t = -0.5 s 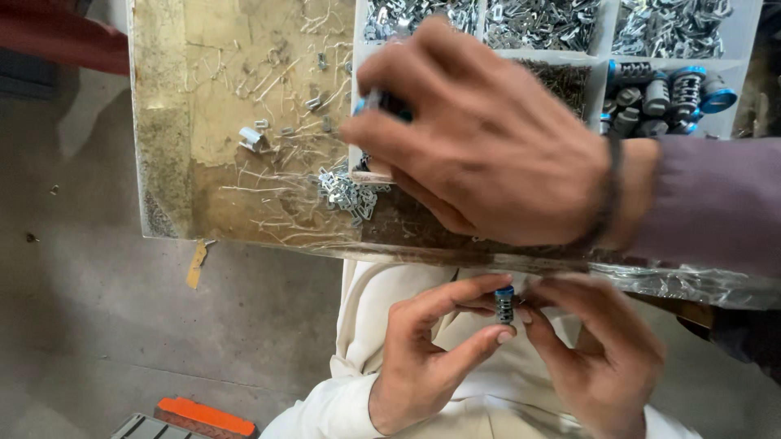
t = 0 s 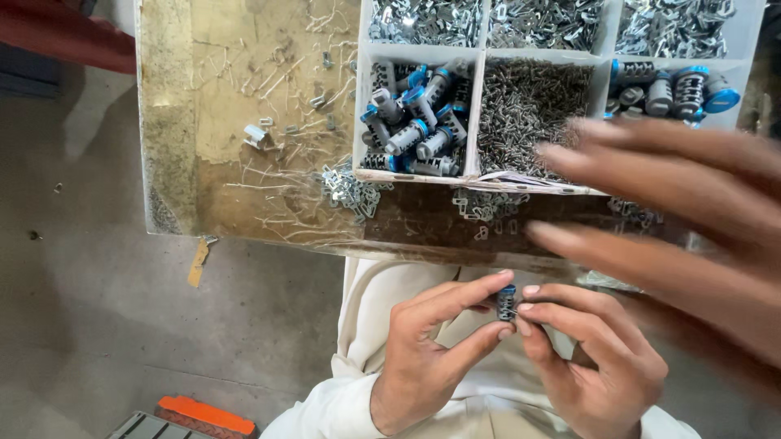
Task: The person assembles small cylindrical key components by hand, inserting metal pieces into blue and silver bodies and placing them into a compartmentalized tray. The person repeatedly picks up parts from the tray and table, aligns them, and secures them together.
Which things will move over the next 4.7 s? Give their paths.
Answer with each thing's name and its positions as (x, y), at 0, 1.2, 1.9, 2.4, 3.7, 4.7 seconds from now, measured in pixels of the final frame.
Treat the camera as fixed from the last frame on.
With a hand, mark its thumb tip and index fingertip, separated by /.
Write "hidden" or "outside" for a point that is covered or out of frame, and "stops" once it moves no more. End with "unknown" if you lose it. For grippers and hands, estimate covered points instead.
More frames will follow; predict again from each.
blue-capped silver lock cylinder: (506, 304) (488, 291) (502, 301) (456, 282) (381, 264) (456, 287)
left hand: (508, 335)/(506, 272) (495, 319)/(488, 265) (506, 331)/(501, 269) (459, 312)/(452, 255) (391, 291)/(375, 240) (457, 315)/(451, 254)
right hand: (519, 313)/(533, 300) (533, 274)/(537, 256) (518, 316)/(526, 300) (485, 288)/(476, 258) (419, 249)/(416, 233) (470, 300)/(480, 282)

